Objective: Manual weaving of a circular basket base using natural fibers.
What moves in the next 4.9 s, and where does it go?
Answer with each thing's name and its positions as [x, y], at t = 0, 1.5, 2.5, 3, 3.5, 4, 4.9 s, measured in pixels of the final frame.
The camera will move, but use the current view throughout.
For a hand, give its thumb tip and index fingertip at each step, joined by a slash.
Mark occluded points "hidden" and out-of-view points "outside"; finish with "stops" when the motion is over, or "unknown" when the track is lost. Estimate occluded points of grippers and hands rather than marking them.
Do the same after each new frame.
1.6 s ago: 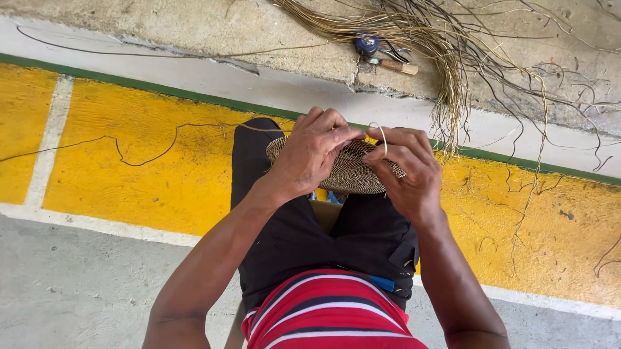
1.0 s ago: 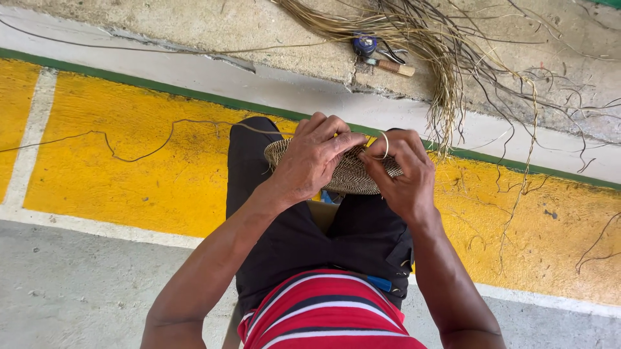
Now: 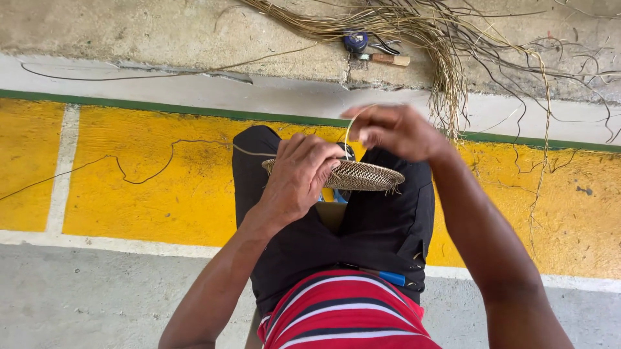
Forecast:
pale weaving fiber strand: [350, 124] [351, 165] [342, 151] [335, 147] [336, 175] [338, 169] [340, 139]
left hand: [337, 166]/[346, 153] [334, 165]/[350, 151] [339, 167]/[341, 157] [332, 167]/[336, 158] [329, 169]/[346, 154] [331, 167]/[346, 153] [329, 180]/[346, 168]
right hand: [365, 115]/[358, 113] [351, 170]/[353, 164] [350, 132]/[345, 128] [346, 127]/[353, 131] [358, 189]/[357, 177] [352, 175]/[357, 167] [348, 127]/[342, 126]

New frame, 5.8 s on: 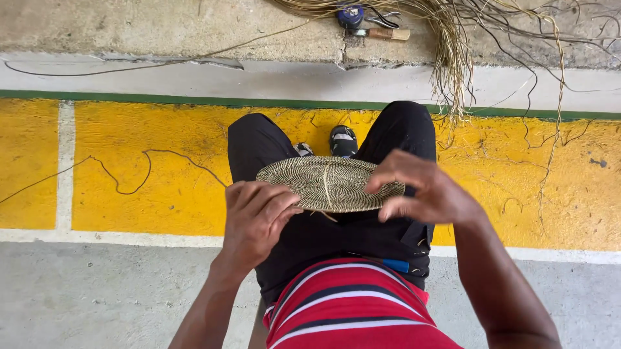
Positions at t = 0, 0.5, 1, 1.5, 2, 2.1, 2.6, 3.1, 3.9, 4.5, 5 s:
round woven basket base: [331, 184] [325, 188] [321, 181] [319, 179] [323, 179] [322, 179] [323, 166] stops
pale weaving fiber strand: [326, 180] [326, 180] [326, 180] [326, 180] [351, 159] [353, 151] [366, 170] [365, 154] [353, 162] [349, 140] [350, 150]
left hand: [306, 213]/[302, 195] [319, 210]/[316, 197] [332, 205]/[331, 192] [337, 199]/[319, 191] [332, 183]/[337, 172] [334, 181]/[338, 171] [337, 158]/[339, 148] [333, 154]/[338, 144] [328, 162]/[352, 146] [335, 151]/[341, 143] [337, 157]/[348, 141]
right hand: [374, 205]/[368, 187] [370, 214]/[371, 199] [353, 209]/[359, 194] [347, 195]/[362, 187] [356, 154]/[351, 158] [355, 152]/[351, 159] [390, 182]/[383, 180] [366, 166]/[371, 160] [361, 144]/[352, 134] [355, 123]/[354, 126] [369, 138]/[369, 146]

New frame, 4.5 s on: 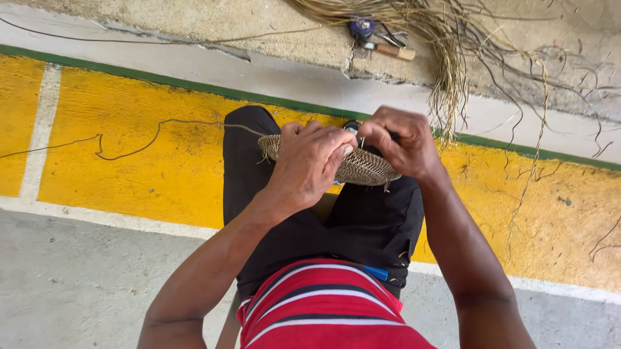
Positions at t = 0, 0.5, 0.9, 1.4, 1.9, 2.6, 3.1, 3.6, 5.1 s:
round woven basket base: [330, 160] [330, 162] [325, 161] [325, 159] [328, 160] [329, 178] [325, 172] [327, 172] [338, 143]
pale weaving fiber strand: [362, 142] [364, 152] [364, 147] [356, 147] [357, 157] [357, 170] [357, 170] [371, 143] hidden
left hand: [346, 151]/[353, 144] [346, 157]/[359, 142] [342, 154]/[362, 142] [345, 155]/[365, 141] [342, 161]/[364, 148] [332, 196]/[332, 184] [340, 196]/[333, 191] [343, 175]/[350, 165] [370, 127]/[375, 118]
right hand: [367, 126]/[366, 129] [382, 142]/[380, 151] [372, 166]/[374, 155] [358, 156]/[370, 156] [366, 160]/[369, 147] [364, 172]/[362, 157] [353, 197]/[363, 189] [370, 152]/[368, 164] [397, 211]/[393, 205]

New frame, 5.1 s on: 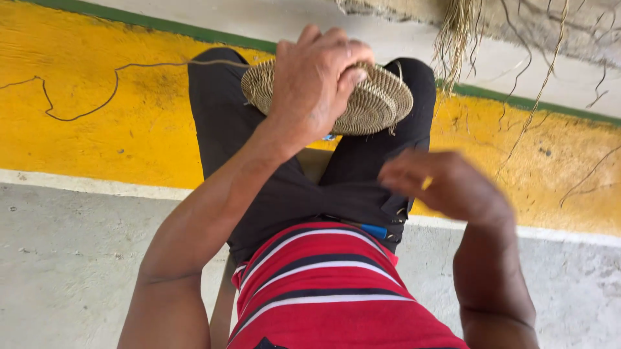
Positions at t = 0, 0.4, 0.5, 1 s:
blue-handled awl: [365, 229] [361, 232] [368, 232] [372, 150]
left hand: [364, 78]/[371, 66] [360, 66]/[365, 54] [358, 67]/[359, 53] [357, 94]/[356, 77]
right hand: [389, 172]/[386, 166] [366, 239]/[356, 224] [367, 232]/[365, 218] [371, 136]/[370, 107]

